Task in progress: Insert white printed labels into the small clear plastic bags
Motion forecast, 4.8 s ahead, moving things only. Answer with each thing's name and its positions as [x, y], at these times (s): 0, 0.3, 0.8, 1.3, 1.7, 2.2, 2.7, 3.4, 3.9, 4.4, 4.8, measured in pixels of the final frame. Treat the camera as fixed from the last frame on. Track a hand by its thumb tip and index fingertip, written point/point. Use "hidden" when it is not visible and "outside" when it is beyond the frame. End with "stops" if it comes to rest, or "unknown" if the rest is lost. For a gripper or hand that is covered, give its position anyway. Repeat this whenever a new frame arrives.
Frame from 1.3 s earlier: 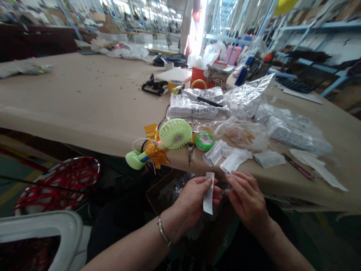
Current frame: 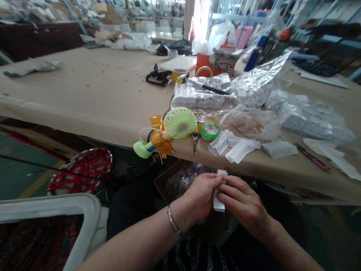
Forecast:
white printed label stack: [219, 191] [217, 191] [215, 195] [209, 193] [209, 193] [212, 202] [214, 212] [206, 205] [201, 203] [189, 187] [192, 188]
left hand: [228, 181]/[228, 181] [223, 178]/[226, 181] [220, 181]/[223, 184] [214, 181]/[213, 181] [215, 179]/[214, 182] [218, 186]/[225, 193] [225, 199]/[227, 209] [214, 189]/[218, 200] [210, 188]/[213, 198] [188, 175]/[194, 176] [192, 176]/[197, 179]
right hand: [223, 201]/[215, 198] [262, 173]/[267, 157] [281, 172]/[278, 169] [214, 205]/[208, 207] [215, 204]/[209, 204] [225, 192]/[221, 179] [220, 202]/[215, 196] [211, 194]/[208, 178] [205, 185]/[207, 189] [204, 203]/[207, 203] [195, 208]/[202, 210]

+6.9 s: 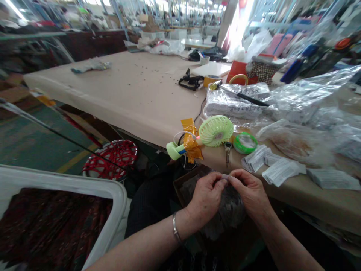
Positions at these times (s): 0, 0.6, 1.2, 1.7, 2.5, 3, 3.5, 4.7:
white printed label stack: hidden hidden hidden hidden hidden [255, 183] [251, 197] [256, 206]
left hand: [226, 181]/[230, 182] [224, 170]/[227, 177] [224, 167]/[227, 174] [210, 177]/[214, 179] [224, 197]/[229, 200] [252, 177]/[260, 184] [256, 188]/[259, 192] [264, 194]/[265, 197]
right hand: [228, 178]/[230, 181] [229, 171]/[229, 174] [228, 167]/[228, 170] [253, 162]/[248, 157] [257, 178]/[253, 169] [259, 195]/[254, 195] [285, 187]/[282, 175] [294, 208]/[295, 192]

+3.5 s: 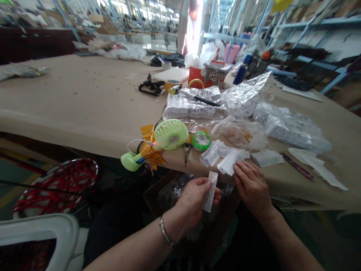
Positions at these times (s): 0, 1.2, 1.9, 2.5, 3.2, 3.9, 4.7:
white printed label stack: [210, 191] [214, 198] [214, 207] [203, 203] [206, 212] [199, 221] [196, 223]
left hand: [213, 182]/[216, 184] [219, 186]/[221, 188] [217, 195]/[220, 197] [210, 194]/[208, 193] [212, 197]/[216, 204] [211, 210]/[211, 218] [205, 209]/[208, 215]
right hand: [236, 175]/[232, 165] [240, 191]/[238, 178] [255, 191]/[252, 187] [210, 216]/[202, 217] [210, 194]/[211, 193] [206, 208]/[201, 193] [205, 202]/[202, 193]

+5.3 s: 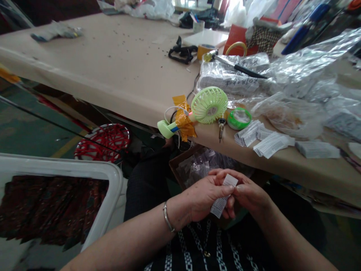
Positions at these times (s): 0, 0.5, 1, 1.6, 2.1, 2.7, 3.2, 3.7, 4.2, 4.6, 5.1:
white printed label stack: [224, 196] [219, 186] [216, 169] [217, 156] [217, 153] [216, 152] hidden hidden hidden hidden hidden
white printed label stack: hidden hidden hidden hidden hidden hidden hidden [249, 145] [239, 167] [242, 173] [249, 177]
left hand: [239, 187]/[235, 199] [231, 176]/[230, 184] [224, 167]/[224, 180] [216, 148]/[219, 153] [216, 145]/[219, 151] [217, 142]/[219, 149] [209, 155]/[212, 149] [233, 159]/[235, 165] [247, 158]/[249, 162] [249, 162]/[252, 166] [261, 168]/[260, 171]
right hand: [233, 190]/[220, 180] [227, 174]/[225, 165] [220, 163]/[220, 166] [220, 149]/[221, 154] [221, 146]/[221, 149] [221, 143]/[220, 146] [247, 151]/[251, 140] [251, 153]/[247, 151] [268, 161]/[272, 148] [283, 160]/[279, 153] [252, 186]/[244, 182]

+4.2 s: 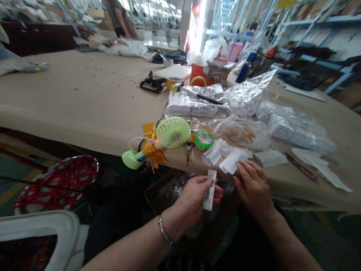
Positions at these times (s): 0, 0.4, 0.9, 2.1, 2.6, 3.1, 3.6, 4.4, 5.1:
white printed label stack: [209, 190] [213, 195] [217, 200] [214, 204] [206, 201] [206, 201] [207, 207] [208, 225] [200, 218]
left hand: [215, 179]/[218, 182] [218, 182]/[222, 186] [226, 188]/[226, 190] [222, 189]/[223, 194] [212, 187]/[210, 190] [211, 184]/[210, 190] [212, 191]/[218, 199] [221, 214]/[218, 227] [213, 208]/[214, 217]
right hand: [234, 178]/[235, 165] [246, 175]/[241, 169] [222, 208]/[214, 206] [227, 211]/[220, 210] [212, 212]/[204, 212] [213, 211]/[205, 211] [219, 195]/[219, 189] [211, 221]/[208, 213] [208, 208]/[202, 194]

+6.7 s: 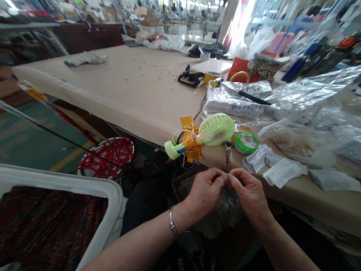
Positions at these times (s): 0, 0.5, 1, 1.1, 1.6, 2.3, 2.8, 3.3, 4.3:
white printed label stack: hidden hidden hidden hidden hidden hidden [257, 179] [247, 199] [256, 208]
left hand: [226, 177]/[230, 182] [223, 170]/[227, 177] [223, 167]/[225, 176] [224, 167]/[225, 176] [212, 176]/[217, 174] [220, 192]/[224, 194] [250, 178]/[258, 188] [252, 188]/[256, 192] [265, 198]/[266, 200]
right hand: [228, 176]/[229, 181] [229, 170]/[229, 174] [230, 168]/[230, 172] [230, 167]/[230, 171] [253, 162]/[249, 155] [256, 179]/[257, 167] [261, 194]/[255, 193] [284, 190]/[283, 176] [273, 219]/[269, 208]

